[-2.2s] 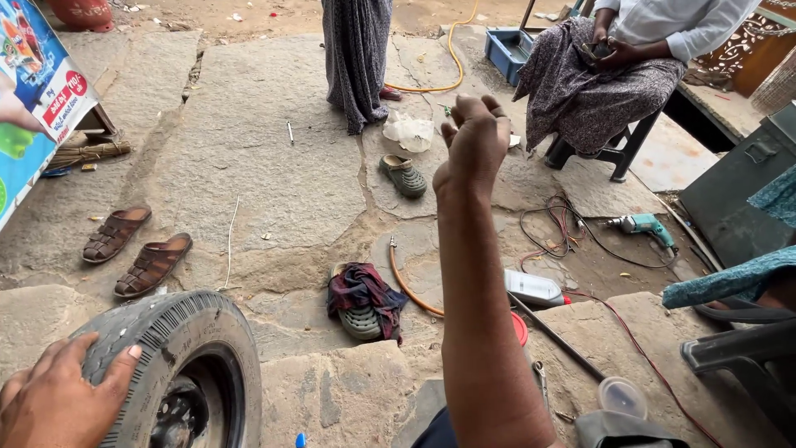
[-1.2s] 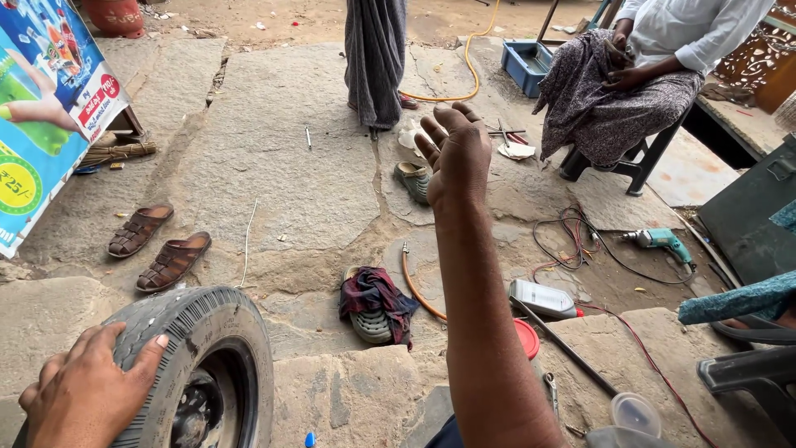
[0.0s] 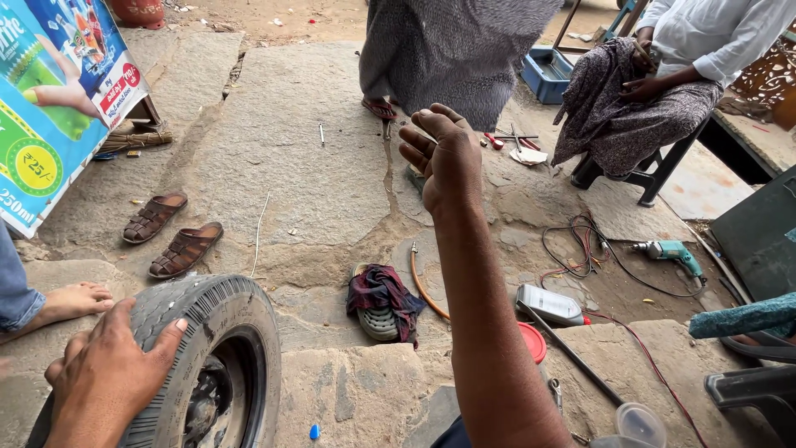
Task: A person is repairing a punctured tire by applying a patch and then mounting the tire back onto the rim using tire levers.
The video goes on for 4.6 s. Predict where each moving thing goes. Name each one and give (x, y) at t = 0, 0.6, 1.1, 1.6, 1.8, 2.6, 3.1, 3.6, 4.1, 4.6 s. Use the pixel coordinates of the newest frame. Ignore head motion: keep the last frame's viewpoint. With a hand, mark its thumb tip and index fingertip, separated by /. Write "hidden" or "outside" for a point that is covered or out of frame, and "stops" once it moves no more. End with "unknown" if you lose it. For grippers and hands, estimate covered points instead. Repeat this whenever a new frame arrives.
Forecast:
black tire on steel rim: (189, 377) (189, 377) (189, 377) (189, 377) (192, 384) (173, 430) (218, 422) (233, 417) (233, 419) (202, 419)
left hand: (181, 327)/(124, 310) (186, 325)/(133, 308) (187, 324)/(137, 306) (191, 321)/(146, 307) (192, 321)/(143, 302) (119, 350)/(123, 335) (152, 363)/(160, 351) (189, 379)/(173, 355) (167, 386)/(157, 360) (99, 375)/(101, 373)
right hand: (429, 114)/(434, 106) (418, 117)/(421, 106) (414, 119)/(419, 108) (408, 120)/(411, 108) (378, 130)/(376, 124) (172, 336)/(228, 324) (212, 316)/(241, 302) (254, 310)/(251, 334) (249, 312)/(244, 337) (250, 352)/(244, 388)

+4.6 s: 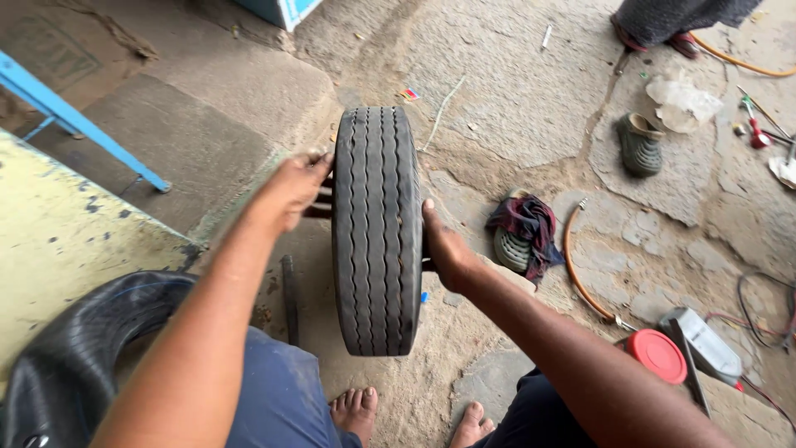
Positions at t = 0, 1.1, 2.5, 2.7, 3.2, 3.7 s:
black tire on steel rim: (377, 233) (397, 283) (454, 300) (449, 303) (445, 315) (466, 285)
left hand: (330, 159)/(324, 160) (348, 180)/(378, 190) (365, 255)/(379, 263) (354, 262)/(365, 271) (366, 263)/(358, 275) (455, 212)/(439, 177)
right hand: (431, 204)/(405, 231) (447, 193)/(399, 211) (443, 221)/(455, 223) (493, 177)/(508, 164) (526, 193)/(533, 195) (557, 204)/(580, 187)

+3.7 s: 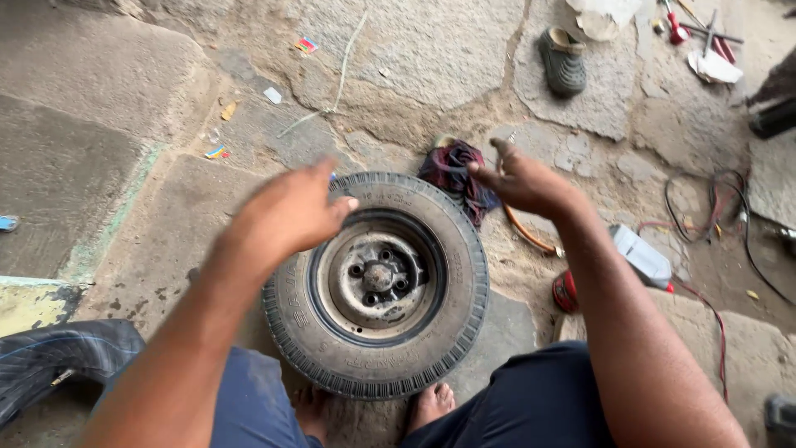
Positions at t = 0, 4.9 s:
right hand: (467, 170)/(494, 140) (730, 275)/outside

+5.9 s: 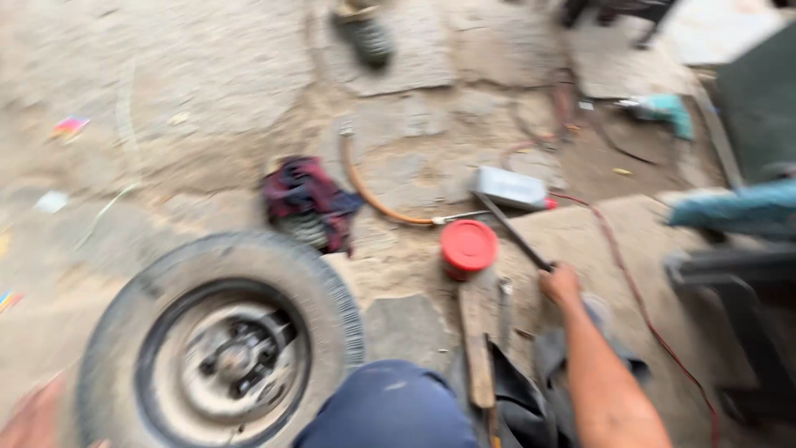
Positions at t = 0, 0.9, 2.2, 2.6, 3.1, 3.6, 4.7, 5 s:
long metal tire lever: (522, 243) (536, 180) (242, 366) (199, 374) hidden hidden hidden hidden
left hand: (114, 426)/(67, 364) outside (137, 390)/(43, 371) (118, 370)/(43, 350) (62, 263)/(23, 200) (119, 249)/outside outside (18, 236)/(79, 195)
right hand: (538, 269)/(551, 263) (533, 206)/(550, 215) (250, 371)/(272, 353) (239, 344)/(241, 332) (125, 67)/outside (156, 193)/outside outside outside

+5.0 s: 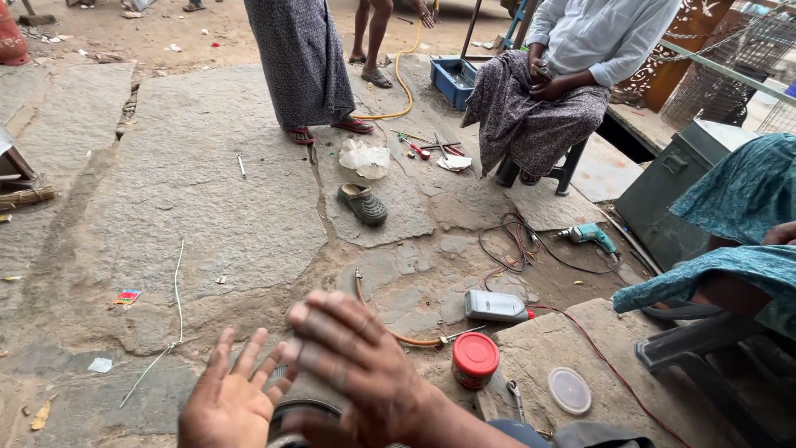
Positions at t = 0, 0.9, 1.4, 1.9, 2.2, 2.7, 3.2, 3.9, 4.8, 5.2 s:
left hand: (219, 351)/(230, 329) (204, 380)/(291, 373) (298, 375)/(342, 401) (291, 375)/(337, 399) (290, 378)/(337, 399) (286, 385)/(335, 404) (290, 376)/(340, 389) (282, 378)/(320, 393) (262, 381)/(305, 390) (259, 376)/(299, 385)
right hand: (294, 419)/(296, 329) (391, 262)/(340, 287) (384, 260)/(338, 292) (398, 262)/(347, 313) (403, 275)/(376, 321) (418, 256)/(369, 298) (358, 315)/(341, 348) (373, 312)/(365, 337) (390, 323)/(370, 317) (413, 329)/(375, 306)

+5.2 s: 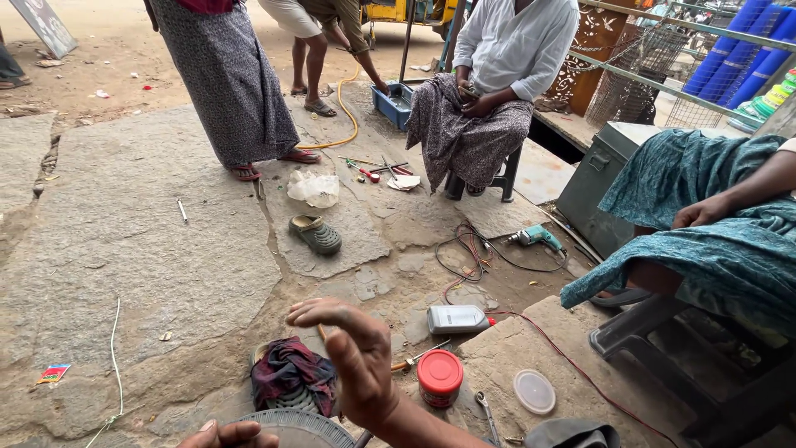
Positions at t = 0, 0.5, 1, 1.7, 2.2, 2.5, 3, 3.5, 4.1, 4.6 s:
right hand: (327, 350)/(296, 331) (268, 388)/(261, 342) (309, 310)/(337, 272) (281, 357)/(300, 274) outside/(246, 432) (250, 401)/(255, 315) outside (286, 333)/(248, 375) outside/(279, 429) outside/(288, 438)

